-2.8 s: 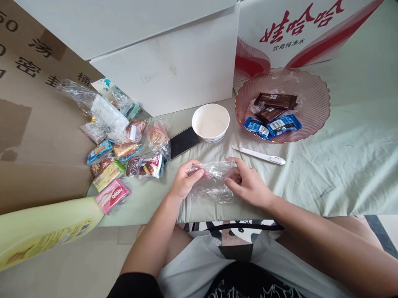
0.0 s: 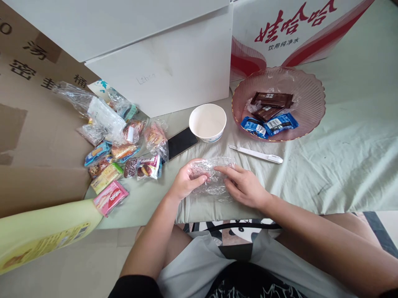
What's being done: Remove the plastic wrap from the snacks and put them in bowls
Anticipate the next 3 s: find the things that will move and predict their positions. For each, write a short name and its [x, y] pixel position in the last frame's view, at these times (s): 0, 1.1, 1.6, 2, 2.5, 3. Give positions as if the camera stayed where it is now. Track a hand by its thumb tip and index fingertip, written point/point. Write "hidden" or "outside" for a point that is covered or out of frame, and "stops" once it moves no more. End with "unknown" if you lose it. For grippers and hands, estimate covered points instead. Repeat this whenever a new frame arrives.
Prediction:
left hand: [208, 177]/[204, 162] [205, 170]/[205, 166] [201, 170]/[200, 164] [202, 172]/[200, 171] [186, 171]/[181, 170] [216, 183]/[219, 174]
right hand: [227, 179]/[212, 169] [227, 178]/[219, 162] [223, 177]/[223, 171] [226, 175]/[223, 173] [229, 174]/[235, 179] [223, 190]/[217, 174]

